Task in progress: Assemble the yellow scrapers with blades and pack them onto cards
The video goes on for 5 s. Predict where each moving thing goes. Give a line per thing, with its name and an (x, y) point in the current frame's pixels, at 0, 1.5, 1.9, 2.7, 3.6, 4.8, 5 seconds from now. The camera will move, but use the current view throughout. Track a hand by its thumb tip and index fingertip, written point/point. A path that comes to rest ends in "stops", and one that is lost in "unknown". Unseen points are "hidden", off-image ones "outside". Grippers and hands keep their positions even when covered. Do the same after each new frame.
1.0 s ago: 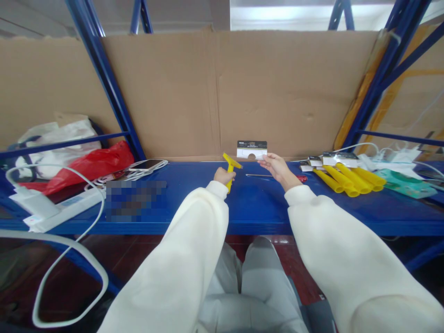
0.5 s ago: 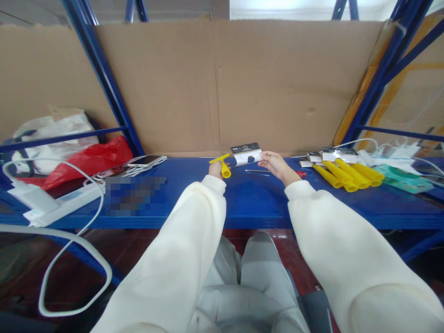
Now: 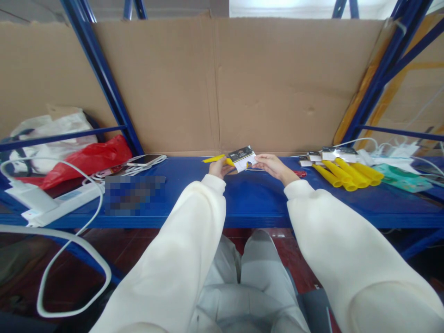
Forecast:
yellow scraper: (228, 162) (242, 168) (249, 173) (258, 179) stops
black and white packaging card: (243, 158) (239, 161) (239, 160) (242, 163) (240, 164) (237, 167) (237, 166)
left hand: (226, 157)/(226, 155) (225, 152)/(229, 157) (227, 155)/(231, 156) (232, 157)/(235, 158) (236, 164)/(233, 161) (229, 165)/(227, 161) (231, 165)/(229, 161)
right hand: (250, 157)/(253, 159) (249, 162)/(251, 162) (249, 161)/(252, 161) (253, 160)/(254, 160) (250, 163)/(252, 161) (242, 172)/(248, 165) (242, 173)/(246, 167)

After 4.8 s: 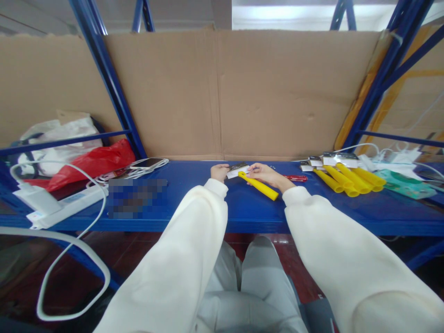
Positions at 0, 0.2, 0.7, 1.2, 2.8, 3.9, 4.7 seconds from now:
yellow scraper: (257, 184) (258, 185) (259, 186) (260, 186) hidden (360, 178) (360, 178)
black and white packaging card: (238, 171) (238, 171) (238, 170) (238, 168) hidden (340, 161) (340, 161)
left hand: (230, 169)/(229, 165) (233, 169)/(231, 165) (232, 169)/(231, 165) (234, 162)/(232, 162) (232, 164)/(231, 163) (215, 170)/(209, 160) (212, 160)/(204, 148)
right hand: (244, 177)/(249, 170) (243, 178)/(248, 171) (244, 181)/(245, 173) (245, 181)/(240, 174) unknown

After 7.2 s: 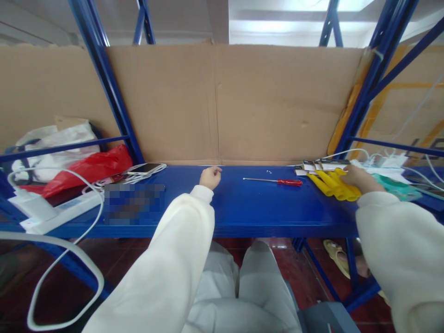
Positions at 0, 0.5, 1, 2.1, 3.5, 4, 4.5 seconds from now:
yellow scraper: (348, 180) (326, 153) (254, 171) (257, 180) (224, 173) stops
black and white packaging card: (329, 166) (314, 138) (242, 158) (243, 163) (237, 174) (239, 174) (258, 157)
left hand: (217, 173)/(222, 172) (218, 173)/(223, 172) (223, 173)/(226, 167) (240, 167)/(240, 165) (216, 161)/(218, 164) (218, 168)/(219, 165) (219, 166)/(214, 163)
right hand: (339, 175)/(342, 170) (317, 152)/(317, 144) (250, 169)/(244, 161) (248, 172)/(247, 161) (244, 163)/(251, 171) (246, 160)/(251, 169) (266, 155)/(271, 161)

